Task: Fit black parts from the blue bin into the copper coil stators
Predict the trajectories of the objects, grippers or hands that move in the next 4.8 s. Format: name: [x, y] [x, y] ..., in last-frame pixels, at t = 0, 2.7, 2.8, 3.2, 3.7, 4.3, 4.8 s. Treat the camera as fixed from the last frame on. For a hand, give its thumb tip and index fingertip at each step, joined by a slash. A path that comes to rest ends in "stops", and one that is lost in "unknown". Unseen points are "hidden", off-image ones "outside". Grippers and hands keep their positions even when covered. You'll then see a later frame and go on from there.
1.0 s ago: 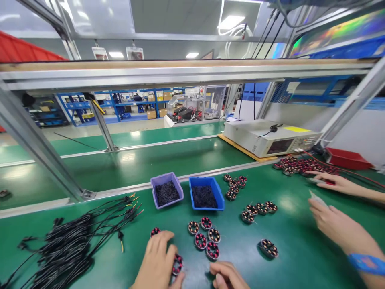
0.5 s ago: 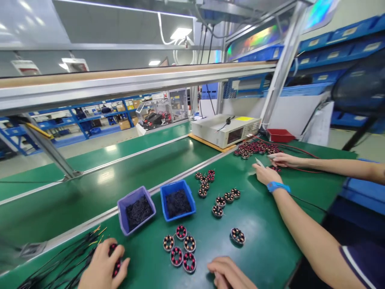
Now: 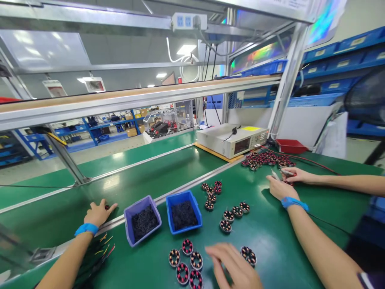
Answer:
pink coil stator: [108, 208] [1, 257] stops
copper coil stator: [174, 258] outside outside outside outside [147, 271] [147, 271]
pink coil stator: [182, 274] [182, 274] [182, 274] [182, 274] [182, 274] [181, 279] outside
left hand: [116, 198]/[109, 201] outside outside outside outside [175, 288]/[184, 281] outside

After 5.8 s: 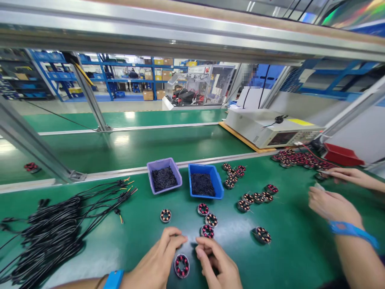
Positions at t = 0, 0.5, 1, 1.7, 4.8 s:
pink coil stator: [182, 266] [185, 265] [185, 265] [185, 265] [109, 160]
left hand: [181, 288]/[185, 241] [174, 270]/[185, 271] [175, 271]/[185, 271] [174, 270]/[185, 270] [182, 250]/[185, 235]
right hand: [199, 248]/[193, 239] [197, 247]/[191, 242] [198, 247]/[190, 247] [199, 251]/[187, 249] [208, 239]/[202, 232]

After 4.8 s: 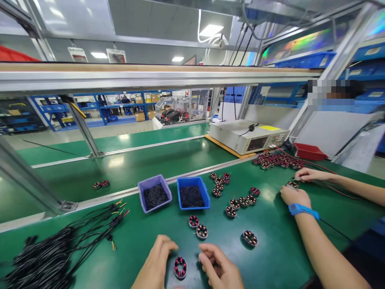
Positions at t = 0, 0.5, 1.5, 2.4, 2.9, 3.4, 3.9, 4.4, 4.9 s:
pink coil stator: [180, 267] [182, 273] [181, 273] [180, 273] [171, 266] [163, 260] [156, 255] stops
pink coil stator: [193, 221] [193, 221] [193, 221] [193, 221] [193, 221] [186, 253] [185, 270] stops
left hand: [177, 270]/[178, 252] [179, 277]/[185, 273] [179, 277]/[185, 274] [176, 274]/[184, 275] [162, 248]/[176, 242] [179, 255]/[189, 244] [184, 274]/[189, 263] [181, 276]/[188, 267] [181, 277]/[189, 266]
right hand: [198, 252]/[195, 246] [192, 245]/[190, 243] [188, 252]/[186, 252] unknown

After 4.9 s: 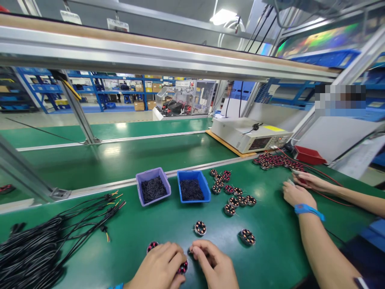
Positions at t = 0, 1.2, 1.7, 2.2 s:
pink coil stator: [182, 265] [180, 263] [133, 182] hidden
dark copper coil stator: [247, 237] [247, 237] [228, 228] [213, 222]
left hand: [176, 269]/[185, 260] [180, 272]/[184, 249] [138, 189]/[135, 187] unknown

